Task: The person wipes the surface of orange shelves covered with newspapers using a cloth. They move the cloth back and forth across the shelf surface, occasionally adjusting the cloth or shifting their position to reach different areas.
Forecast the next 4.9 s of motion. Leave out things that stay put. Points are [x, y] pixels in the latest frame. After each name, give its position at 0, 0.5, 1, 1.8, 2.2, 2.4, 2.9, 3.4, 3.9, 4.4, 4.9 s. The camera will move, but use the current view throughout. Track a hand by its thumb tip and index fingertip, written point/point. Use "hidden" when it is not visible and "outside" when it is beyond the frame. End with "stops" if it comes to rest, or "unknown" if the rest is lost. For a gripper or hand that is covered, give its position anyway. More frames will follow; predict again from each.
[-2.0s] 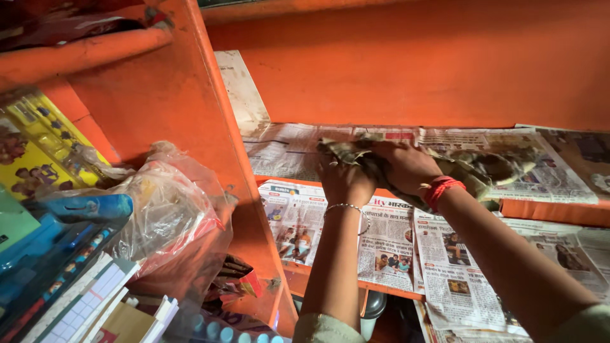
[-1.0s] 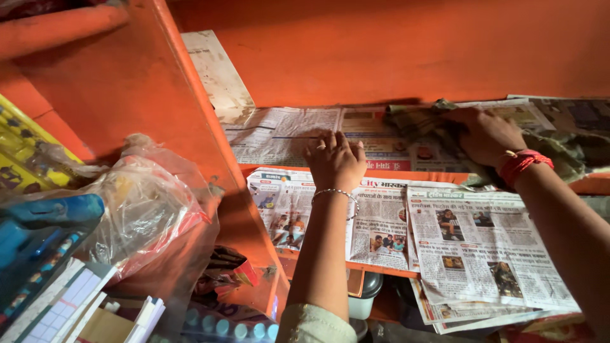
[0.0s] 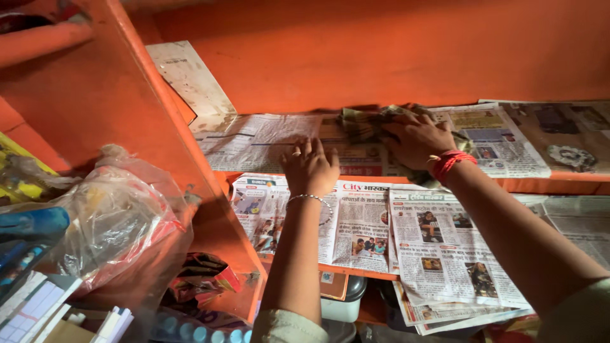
olive green checked cloth: [396, 133] [472, 126] [580, 129] outside outside outside outside outside [453, 240] [480, 243] [578, 240]
left hand: [333, 150]/[312, 137] [324, 151]/[304, 138] [314, 155]/[297, 144] [603, 147]/[563, 131] outside/[572, 126] outside/[572, 126] outside/[577, 123] outside/[601, 225] [458, 271]/[435, 245] [465, 281]/[426, 243] [466, 279]/[426, 243]
right hand: [383, 141]/[382, 126] [457, 132]/[454, 114] [575, 134]/[566, 115] outside outside outside outside outside [475, 260]/[459, 232] [481, 263]/[472, 237] [573, 253]/[566, 233]

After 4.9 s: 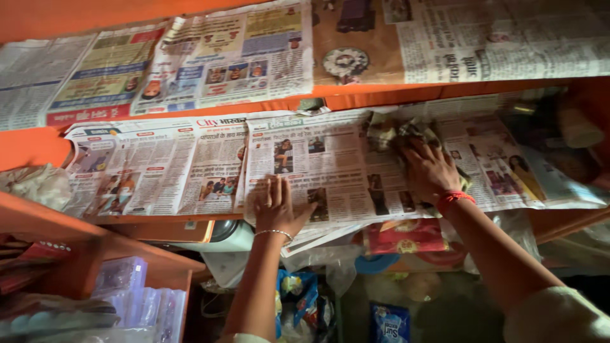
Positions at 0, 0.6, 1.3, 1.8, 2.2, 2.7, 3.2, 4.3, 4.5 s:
olive green checked cloth: [410, 152] [514, 171] [383, 189] [356, 177] [308, 176] [283, 154] [242, 177] [279, 179] [295, 184]
left hand: [315, 206]/[284, 177] [316, 206]/[284, 180] [314, 208]/[282, 180] [296, 218]/[264, 187] [256, 220]/[223, 192] [250, 230]/[217, 193] [241, 229]/[215, 195] [227, 234]/[202, 208] [229, 230]/[201, 203]
right hand: [405, 166]/[403, 147] [513, 198]/[510, 173] [382, 197]/[387, 164] [362, 187]/[353, 166] [307, 166]/[293, 157] [275, 178]/[274, 151] [254, 181]/[233, 168] [300, 187]/[294, 170] [287, 202]/[283, 180]

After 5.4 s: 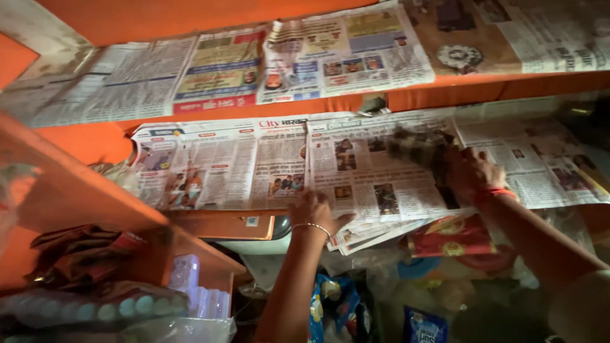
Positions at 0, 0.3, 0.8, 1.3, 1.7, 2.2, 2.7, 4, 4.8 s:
olive green checked cloth: [434, 160] [438, 148] [428, 159] [472, 153] [431, 163] [472, 156] [421, 175] [513, 150] [480, 141]
left hand: [352, 217]/[321, 195] [404, 206]/[363, 175] [403, 224]/[374, 176] [421, 229]/[375, 175] stops
right hand: [445, 170]/[453, 148] [437, 159]/[446, 130] [432, 185]/[428, 159] [483, 162]/[475, 136] [443, 197]/[431, 167] [481, 180]/[471, 148] [438, 203]/[421, 173] [518, 167]/[509, 143] [480, 164]/[470, 144]

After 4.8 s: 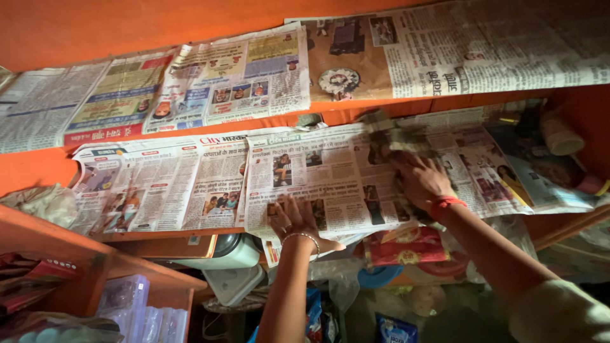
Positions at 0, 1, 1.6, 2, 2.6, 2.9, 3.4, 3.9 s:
olive green checked cloth: [400, 157] [394, 201] [262, 207] [305, 193] [245, 190] [295, 171] [276, 179] [305, 177]
left hand: [342, 248]/[305, 198] [330, 249]/[295, 197] [260, 251]/[235, 197] [257, 251]/[240, 199] [255, 252]/[244, 203] [254, 252]/[246, 203] [264, 216]/[252, 192] [266, 249]/[255, 201]
right hand: [401, 180]/[392, 160] [399, 227]/[384, 207] [268, 226]/[255, 207] [304, 211]/[297, 193] [251, 204]/[242, 185] [302, 184]/[294, 168] [279, 197]/[270, 179] [307, 197]/[301, 179]

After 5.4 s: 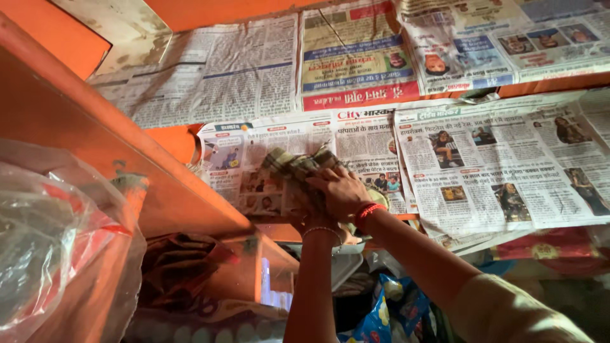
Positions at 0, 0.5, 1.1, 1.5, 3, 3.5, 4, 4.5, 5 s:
olive green checked cloth: [310, 176] [376, 167] [447, 179] [563, 169] outside [597, 152] [596, 155] [564, 148] outside
left hand: [359, 237]/[316, 183] [361, 235]/[317, 183] [450, 243]/[409, 173] [479, 261]/[430, 188] [536, 241]/[509, 173] [537, 244]/[506, 176] [542, 252]/[501, 181] [542, 250]/[503, 180] [547, 251]/[504, 181]
right hand: [323, 200]/[308, 176] [377, 158]/[367, 132] [461, 194]/[450, 165] [589, 181]/[572, 156] outside [599, 181]/[592, 153] [604, 169]/[584, 146] [559, 173]/[546, 150] outside

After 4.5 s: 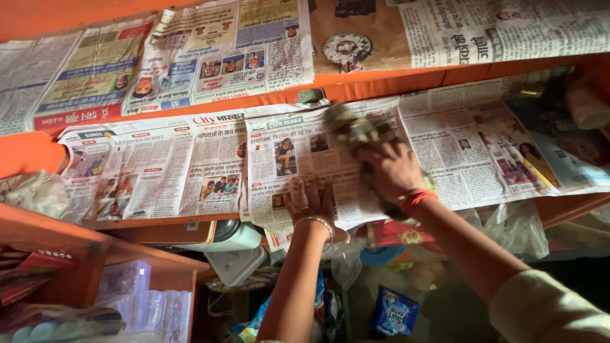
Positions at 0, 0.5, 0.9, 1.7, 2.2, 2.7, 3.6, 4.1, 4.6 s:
olive green checked cloth: [372, 151] [429, 150] [358, 177] [392, 18] [349, 52] [470, 19] [416, 21] outside outside
left hand: [346, 242]/[326, 180] [349, 243]/[328, 181] [347, 244]/[329, 180] [322, 42]/outside [320, 50]/[294, 30] [313, 55]/[291, 33] [315, 55]/[290, 28] [314, 55]/[290, 31] [314, 50]/[291, 31]
right hand: [368, 173]/[359, 152] [431, 148]/[417, 127] [360, 206]/[346, 180] [422, 22]/outside [348, 58]/[332, 34] [453, 32]/[444, 9] [416, 30]/[394, 10] [546, 5]/outside outside

